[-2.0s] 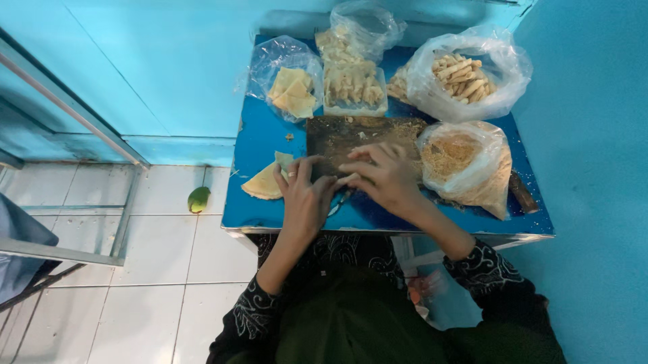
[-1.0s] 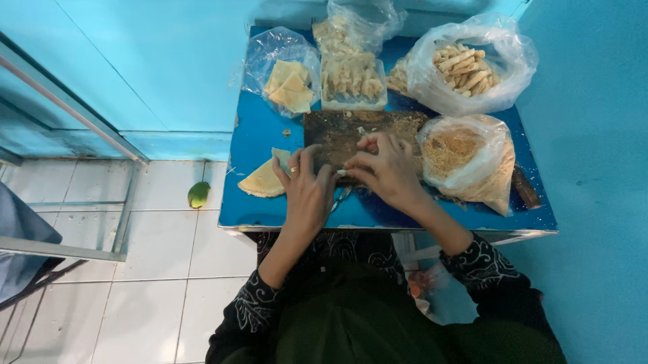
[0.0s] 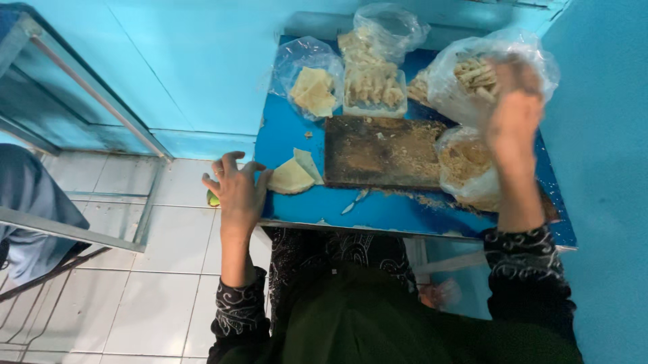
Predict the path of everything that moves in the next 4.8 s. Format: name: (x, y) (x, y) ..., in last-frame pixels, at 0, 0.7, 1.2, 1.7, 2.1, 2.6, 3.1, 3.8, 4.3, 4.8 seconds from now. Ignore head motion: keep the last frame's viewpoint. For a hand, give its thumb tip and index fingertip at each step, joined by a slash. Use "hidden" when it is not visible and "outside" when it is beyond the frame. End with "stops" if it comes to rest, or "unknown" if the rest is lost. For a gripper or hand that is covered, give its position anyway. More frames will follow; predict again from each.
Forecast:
small stack of pale yellow wrappers: (290, 177) (279, 186) (406, 159) (365, 163) (365, 159) (362, 152) (355, 160) (324, 163) (344, 162) (328, 159)
thin pale pastry wrapper: hidden hidden hidden hidden hidden hidden hidden (359, 138) (365, 125) (365, 125)
left hand: (269, 171)/(262, 167) (265, 168)/(260, 156) (282, 163)/(268, 149) (350, 154)/(355, 155) (356, 157)/(362, 155) (357, 160)/(360, 158) (357, 165)/(355, 164) (314, 162)/(313, 159) (338, 163)/(339, 163) (322, 159)/(319, 156)
right hand: (472, 97)/(487, 64) (286, 180)/(290, 168) (411, 158)/(414, 135) (381, 165)/(389, 138) (379, 162)/(374, 155) (375, 166)/(374, 156) (371, 170)/(368, 166) (362, 153)/(361, 147) (359, 158)/(357, 154) (389, 128)/(389, 123)

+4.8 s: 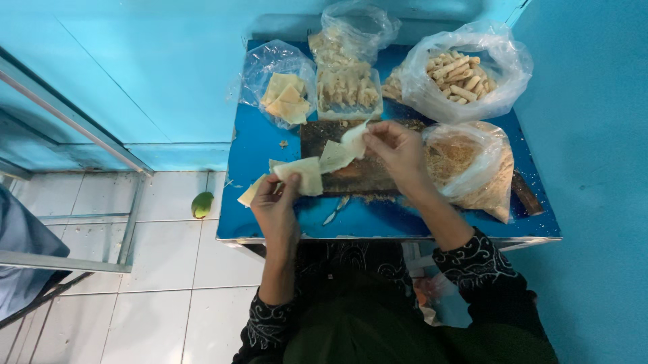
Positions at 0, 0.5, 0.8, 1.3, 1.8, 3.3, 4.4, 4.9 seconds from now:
small stack of pale yellow wrappers: (302, 176) (291, 184) (298, 183) (313, 179) (321, 182) (263, 198) stops
thin pale pastry wrapper: (355, 139) (330, 158) (328, 157) (334, 155) (334, 155) hidden hidden hidden
pale pastry wrapper for a roll: hidden hidden hidden hidden (335, 182) (334, 162) stops
left hand: (295, 177)/(291, 173) (280, 182)/(278, 178) (285, 183)/(286, 180) (301, 181)/(310, 179) (315, 179)/(314, 179) (327, 191)/(322, 178) (318, 193)/(317, 175) (320, 191)/(319, 177)
right hand: (362, 139)/(363, 133) (340, 176)/(338, 170) (334, 176)/(335, 168) (325, 190)/(328, 174) (337, 172)/(332, 170) (357, 111)/(339, 98) (343, 164)/(316, 160) (358, 126)/(332, 105)

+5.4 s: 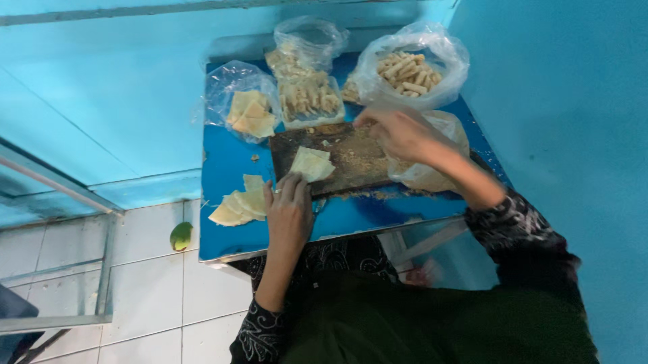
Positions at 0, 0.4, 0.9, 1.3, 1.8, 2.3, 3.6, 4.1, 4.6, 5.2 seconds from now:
left hand: (307, 191)/(304, 182) (311, 188)/(308, 182) (302, 184)/(296, 182) (301, 183)/(294, 183) (299, 180)/(293, 180) (301, 177)/(296, 177) (309, 178)/(303, 172) (307, 171)/(304, 168) (311, 168)/(302, 166) (306, 167)/(304, 161)
right hand: (379, 131)/(362, 125) (441, 172)/(429, 139) (428, 142)/(412, 118) (428, 144)/(424, 136) (325, 160)/(327, 148) (335, 169)/(343, 159) (322, 168)/(322, 162) (324, 184)/(326, 170) (316, 166)/(322, 162) (318, 165)/(320, 162)

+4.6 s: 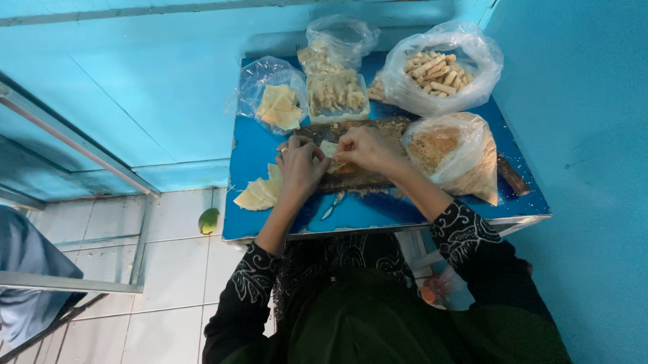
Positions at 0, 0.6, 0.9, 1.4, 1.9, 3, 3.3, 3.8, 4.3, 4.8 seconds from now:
pale pastry wrapper for a roll: (329, 150) (327, 148) (331, 148) (328, 146) (326, 145) (332, 138) (332, 141) (332, 141) (334, 148) (328, 169)
left hand: (330, 160)/(322, 158) (326, 159)/(323, 153) (328, 157)/(324, 154) (326, 156)/(324, 154) (324, 152)/(324, 149) (337, 151)/(327, 137) (342, 154)/(335, 140) (335, 146)/(339, 139) (327, 154)/(326, 143) (322, 170)/(320, 168)
right hand: (336, 159)/(341, 156) (338, 158)/(340, 155) (338, 155)/(339, 147) (337, 152)/(339, 149) (331, 146)/(336, 140) (340, 145)/(339, 142) (342, 146)/(336, 146) (348, 145)/(341, 144) (349, 146)/(344, 149) (334, 170)/(338, 163)

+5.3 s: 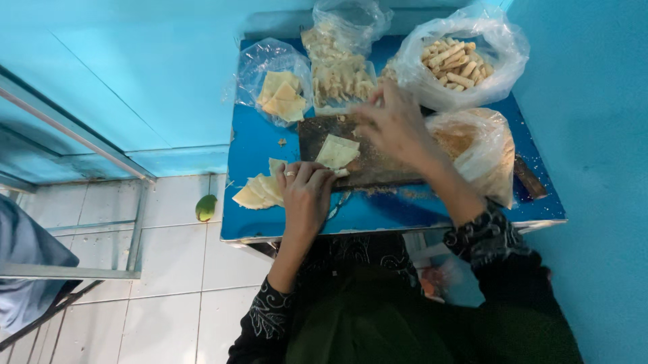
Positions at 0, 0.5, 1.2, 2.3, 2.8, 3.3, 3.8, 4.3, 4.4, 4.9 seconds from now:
pale pastry wrapper for a roll: (339, 173) (335, 174) (330, 177) (481, 37) hidden hidden hidden hidden hidden hidden
left hand: (333, 177)/(329, 174) (329, 179)/(326, 176) (327, 180)/(325, 179) (316, 168)/(306, 162) (330, 166)/(319, 161) (327, 167)/(320, 165) (335, 164)/(327, 163) (326, 168)/(319, 167) (327, 166)/(320, 166) (329, 166)/(326, 163)
right hand: (357, 133)/(353, 114) (360, 114)/(354, 108) (351, 183)/(336, 171) (477, 70)/(481, 37) (355, 162)/(335, 140) (410, 146)/(396, 136) (466, 166)/(460, 146) (443, 146)/(442, 135) (413, 148)/(415, 135) (352, 162)/(355, 143)

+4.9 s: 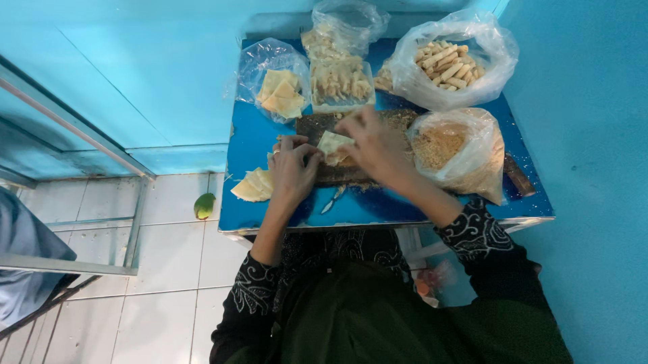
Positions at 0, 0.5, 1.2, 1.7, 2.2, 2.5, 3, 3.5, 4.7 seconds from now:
right hand: (341, 152)/(344, 133) (346, 150)/(353, 146) (343, 169)/(340, 154) (339, 150)/(341, 147) (332, 151)/(336, 143) (336, 159)/(336, 150) (337, 157)/(338, 149) (334, 153)/(335, 146) (337, 153)/(342, 147)

